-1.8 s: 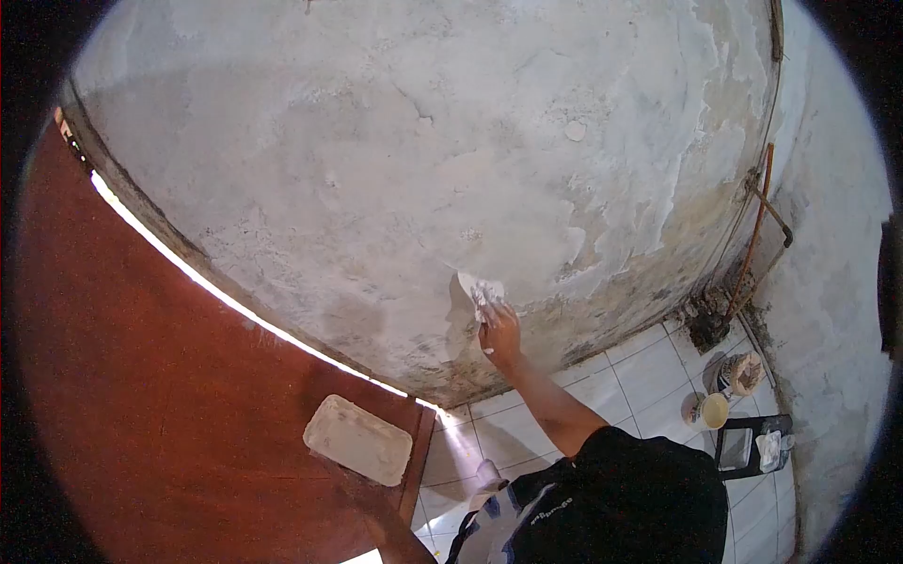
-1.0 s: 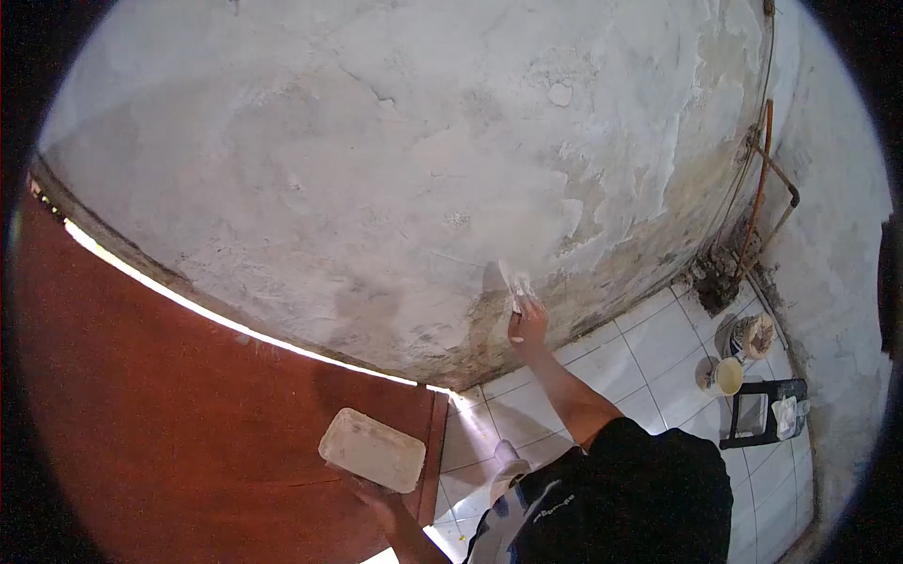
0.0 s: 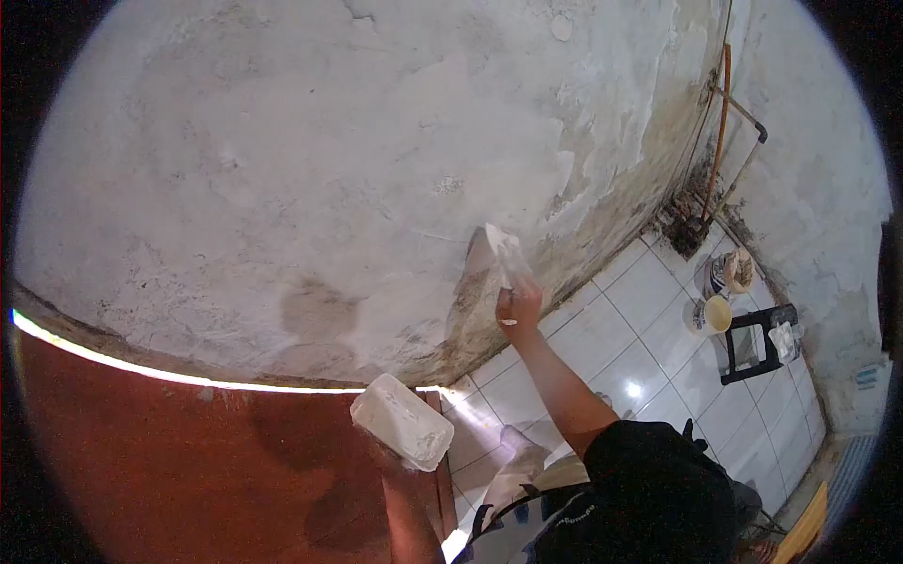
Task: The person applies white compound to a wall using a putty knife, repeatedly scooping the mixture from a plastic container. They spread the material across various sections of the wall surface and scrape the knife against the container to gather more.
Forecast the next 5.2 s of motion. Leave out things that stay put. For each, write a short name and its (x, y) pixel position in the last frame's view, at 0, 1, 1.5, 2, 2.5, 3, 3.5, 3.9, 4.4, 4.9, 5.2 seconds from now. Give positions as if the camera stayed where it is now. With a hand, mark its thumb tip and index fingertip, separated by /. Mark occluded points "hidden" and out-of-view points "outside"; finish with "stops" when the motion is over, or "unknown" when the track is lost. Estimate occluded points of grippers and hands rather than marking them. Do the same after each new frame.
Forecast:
clear plastic container of white compound: (402, 422) (402, 433) (401, 430) (382, 433) (396, 427) (366, 449) (367, 446) (377, 430) (363, 443) (387, 424) (358, 444)
putty knife: (505, 258) (444, 265) (538, 281) (421, 297) (506, 289) (456, 305) (470, 275) (452, 294) (437, 315) (513, 268) (408, 262)
left hand: (361, 423)/(381, 389) (365, 438)/(385, 409) (363, 436)/(378, 412) (330, 444)/(341, 422) (352, 438)/(365, 417) (320, 460)/(346, 422) (323, 462)/(336, 427) (330, 451)/(348, 414) (317, 457)/(341, 416) (350, 434)/(366, 414) (312, 462)/(326, 423)
right hand: (508, 283)/(506, 268) (435, 295)/(439, 293) (532, 274)/(527, 278) (417, 319)/(417, 305) (501, 291)/(499, 299) (461, 324)/(460, 320) (470, 286)/(469, 282) (450, 315)/(446, 305) (454, 342)/(433, 326) (506, 264)/(504, 265) (404, 288)/(406, 281)

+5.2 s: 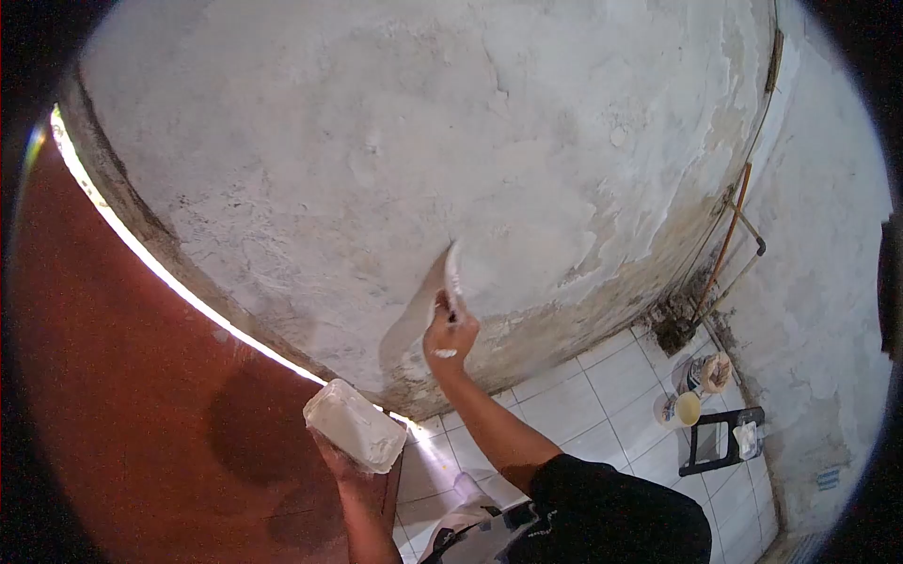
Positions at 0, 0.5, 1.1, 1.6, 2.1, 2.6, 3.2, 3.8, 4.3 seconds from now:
clear plastic container of white compound: (356, 426) (356, 422) (341, 426) (362, 407) (381, 407) (376, 411) (356, 406) (349, 404) (338, 409)
putty knife: (453, 282) (497, 305) (448, 311) (532, 319) (483, 351) (511, 305) (456, 323) (489, 325) (421, 294)
left hand: (307, 429)/(330, 399) (304, 427)/(328, 400) (299, 436)/(320, 405) (304, 398)/(333, 372) (332, 400)/(361, 376) (332, 405)/(360, 381) (304, 406)/(326, 378) (301, 401)/(335, 376) (291, 413)/(316, 386)
right hand: (444, 301)/(445, 297) (500, 321)/(501, 316) (438, 330)/(440, 323) (533, 329)/(532, 322) (480, 368)/(486, 353) (504, 303)/(502, 306) (454, 339)/(452, 326) (486, 332)/(486, 330) (425, 331)/(411, 303)

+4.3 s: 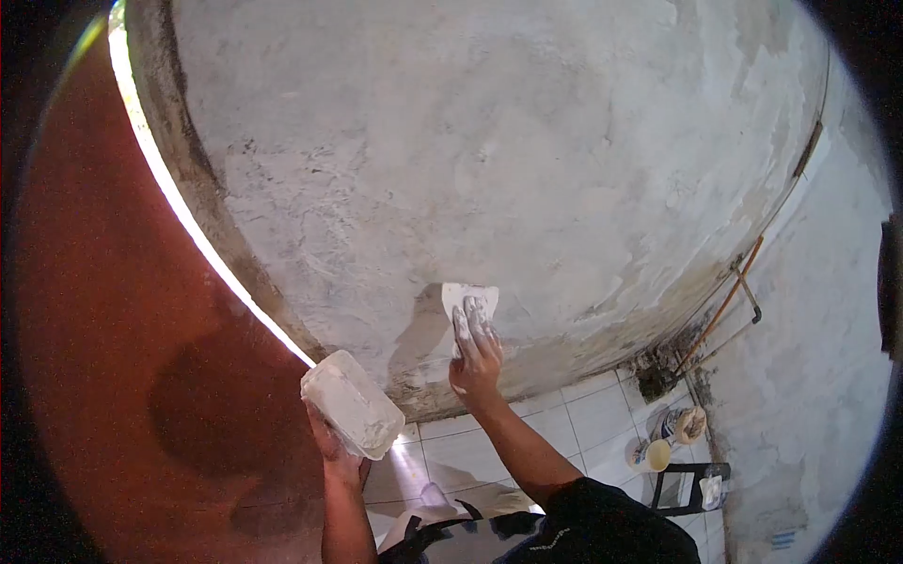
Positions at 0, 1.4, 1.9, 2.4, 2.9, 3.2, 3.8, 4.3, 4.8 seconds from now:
clear plastic container of white compound: (353, 405) (339, 412) (343, 417) (327, 415) (325, 420) (327, 413) (307, 408) (288, 421) (139, 362)
putty knife: (470, 305) (514, 322) (459, 343) (448, 337) (478, 251) (447, 351) (440, 339) (400, 339) (245, 67)
left hand: (302, 401)/(332, 376) (288, 412)/(318, 382) (286, 416)/(314, 380) (267, 417)/(294, 379) (267, 422)/(292, 385) (268, 421)/(291, 381) (251, 415)/(272, 376) (220, 423)/(245, 377) (47, 354)/(91, 259)
right hand: (465, 341)/(459, 312) (501, 356)/(505, 328) (475, 375)/(470, 344) (452, 368)/(437, 340) (475, 301)/(460, 270) (463, 370)/(440, 354) (458, 368)/(432, 343) (425, 357)/(401, 331) (285, 120)/(187, 69)

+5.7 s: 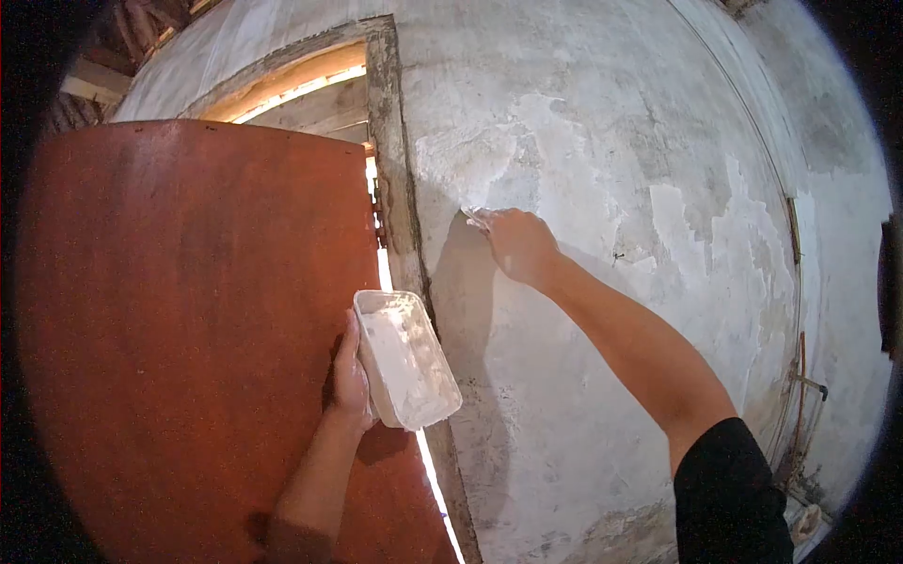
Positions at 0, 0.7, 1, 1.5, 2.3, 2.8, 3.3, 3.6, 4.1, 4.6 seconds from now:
clear plastic container of white compound: (405, 360) (393, 298) (387, 305) (388, 308) (382, 314) (378, 315) (384, 311) (383, 314) (387, 309) (415, 270)
putty knife: (481, 217) (490, 216) (499, 308) (524, 225) (476, 295) (476, 326) (459, 308) (470, 354) (492, 274) (506, 261)
left hand: (346, 312)/(400, 310) (332, 250)/(390, 246) (323, 261)/(378, 257) (321, 264)/(373, 256) (320, 271)/(367, 266) (316, 270)/(363, 265) (329, 264)/(372, 265) (329, 270)/(372, 269) (328, 263)/(377, 260) (358, 222)/(415, 223)
right hand: (504, 248)/(489, 237) (510, 242)/(501, 230) (508, 335)/(497, 319) (537, 239)/(533, 237) (486, 315)/(474, 300) (479, 362)/(461, 335) (478, 336)/(470, 320) (481, 370)/(478, 356) (521, 288)/(501, 273) (516, 293)/(512, 281)

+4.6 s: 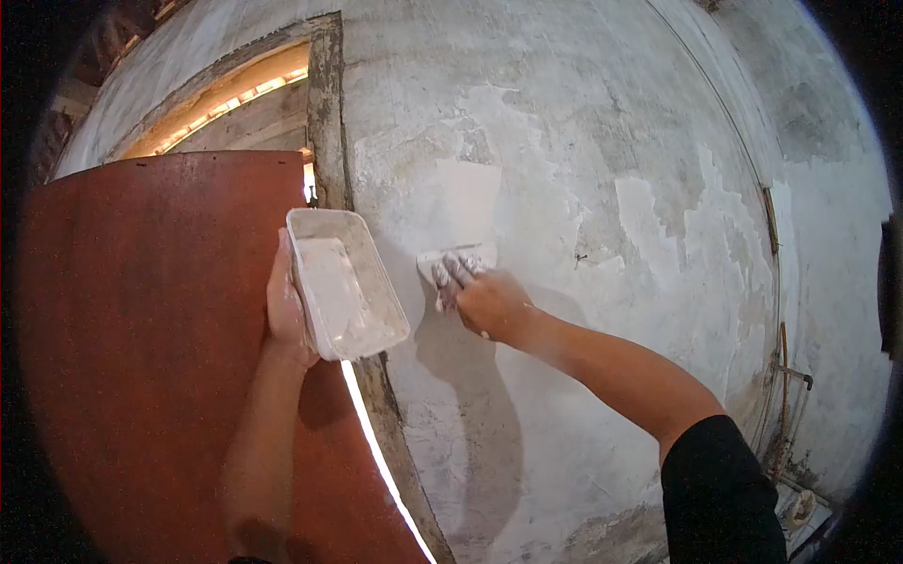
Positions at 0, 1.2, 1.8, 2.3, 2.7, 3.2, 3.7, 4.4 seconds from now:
clear plastic container of white compound: (346, 283) (312, 288) (330, 289) (326, 308) (293, 326) (272, 328) (251, 295) (282, 307)
putty knife: (456, 266) (471, 166) (493, 253) (398, 188) (402, 288) (404, 151) (382, 314) (441, 384)
left hand: (283, 235)/(345, 233) (241, 210)/(305, 220) (261, 212)/(321, 224) (262, 244)/(325, 254) (227, 274)/(287, 273) (200, 267)/(263, 266) (166, 237)/(230, 221) (204, 253)/(255, 242)
right hand: (468, 300)/(464, 288) (484, 184)/(482, 184) (522, 271)/(511, 272) (404, 213)/(396, 205) (413, 323)/(416, 326) (410, 176)/(410, 176) (412, 334)/(397, 330) (468, 380)/(468, 377)

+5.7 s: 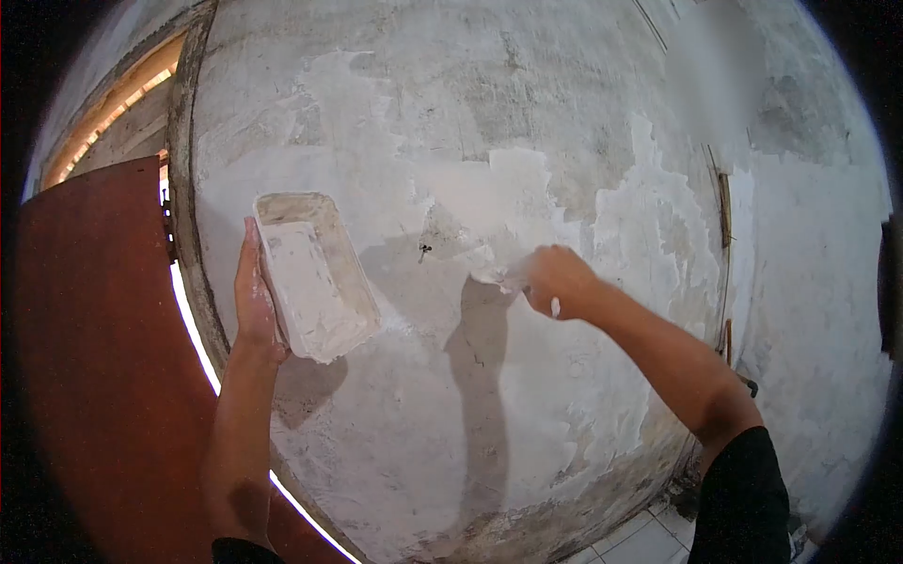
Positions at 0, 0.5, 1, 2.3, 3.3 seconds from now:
clear plastic container of white compound: (315, 275) (336, 280) (324, 302) (293, 348) (346, 305)
putty knife: (505, 276) (461, 203) (513, 256) (508, 292) (529, 337)
left hand: (249, 224)/(302, 215) (281, 215)/(318, 216) (259, 234)/(295, 226) (230, 306)/(253, 288) (277, 241)/(318, 234)
right hand: (540, 285)/(525, 279) (491, 221)/(486, 219) (542, 276)/(522, 255) (528, 320)/(509, 312) (555, 349)/(553, 347)

